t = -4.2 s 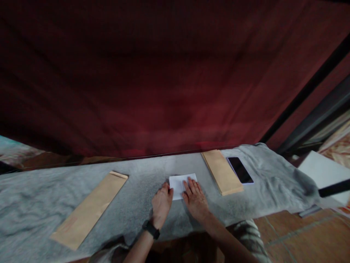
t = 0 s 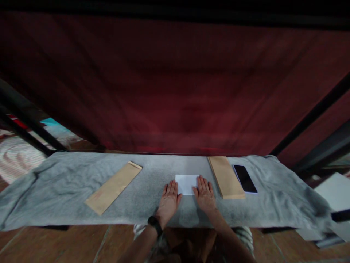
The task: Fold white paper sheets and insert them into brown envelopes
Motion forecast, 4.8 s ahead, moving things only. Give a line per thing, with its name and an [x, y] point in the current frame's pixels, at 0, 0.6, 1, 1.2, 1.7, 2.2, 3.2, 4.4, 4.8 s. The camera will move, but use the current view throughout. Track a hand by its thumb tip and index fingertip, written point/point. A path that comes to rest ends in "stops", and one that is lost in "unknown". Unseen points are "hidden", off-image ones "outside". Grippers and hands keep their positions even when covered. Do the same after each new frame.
folded white paper sheet: [187, 185] [187, 182] [186, 190] stops
left hand: [180, 195]/[177, 185] [177, 190]/[181, 189] [175, 179]/[176, 181] [175, 186]/[173, 180] [174, 193]/[176, 183] [179, 191]/[177, 179] [177, 191]/[175, 179] [180, 191]/[177, 181] [177, 181]/[181, 180]
right hand: [195, 189]/[198, 178] [200, 188]/[199, 181] [199, 189]/[198, 186] [199, 188]/[198, 191] [192, 190]/[190, 182] [191, 194]/[191, 183] [190, 193]/[192, 181] [189, 206]/[193, 191] [192, 205]/[194, 192]

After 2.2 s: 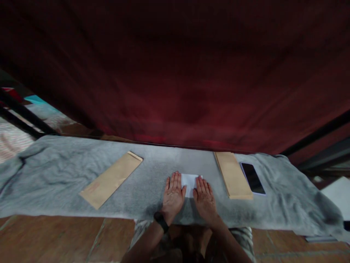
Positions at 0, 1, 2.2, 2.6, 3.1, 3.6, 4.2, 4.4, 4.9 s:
left hand: [183, 187]/[181, 174] [181, 187]/[179, 175] [183, 186]/[181, 176] [181, 176]/[185, 176] [181, 194]/[187, 191] [184, 196]/[187, 183] [189, 192]/[188, 179] [185, 192]/[185, 179] [179, 191]/[180, 178]
right hand: [195, 191]/[195, 179] [194, 190]/[197, 177] [193, 203]/[198, 188] [196, 203]/[198, 189] [211, 198]/[210, 187] [189, 199]/[192, 185] [196, 202]/[199, 188] [193, 196]/[193, 184] [186, 190]/[186, 178]

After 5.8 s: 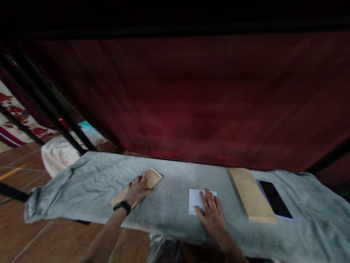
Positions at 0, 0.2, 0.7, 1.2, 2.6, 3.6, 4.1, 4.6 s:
long brown envelope: [137, 190] [140, 193] [145, 198] [174, 204] [177, 208] [166, 203] [170, 202] [175, 200]
left hand: [152, 191]/[146, 172] [154, 199]/[149, 177] [159, 199]/[153, 175] [185, 213]/[186, 187] [179, 219]/[186, 193] [168, 219]/[174, 188] [171, 218]/[177, 188] [176, 217]/[182, 187]
right hand: [198, 208]/[201, 193] [199, 207]/[202, 193] [201, 206]/[202, 194] [196, 202]/[193, 189] [198, 193]/[197, 192] [211, 199]/[211, 200] [214, 202]/[212, 202] [213, 199]/[213, 201]

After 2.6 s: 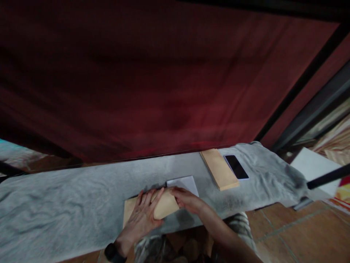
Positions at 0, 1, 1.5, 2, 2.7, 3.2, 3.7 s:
long brown envelope: [151, 208] [139, 208] [144, 204] [151, 201] [163, 197] [165, 198] [172, 185]
left hand: [158, 216]/[161, 189] [146, 221]/[149, 188] [150, 219]/[152, 186] [155, 216]/[157, 184] [166, 211]/[169, 183] [167, 212]/[172, 183] [168, 198]/[160, 180]
right hand: [174, 185]/[173, 184] [186, 186]/[187, 187] [189, 188]/[188, 188] [189, 185]/[189, 187] [185, 189]/[185, 186] [184, 190]/[183, 192] [189, 186]/[187, 185]

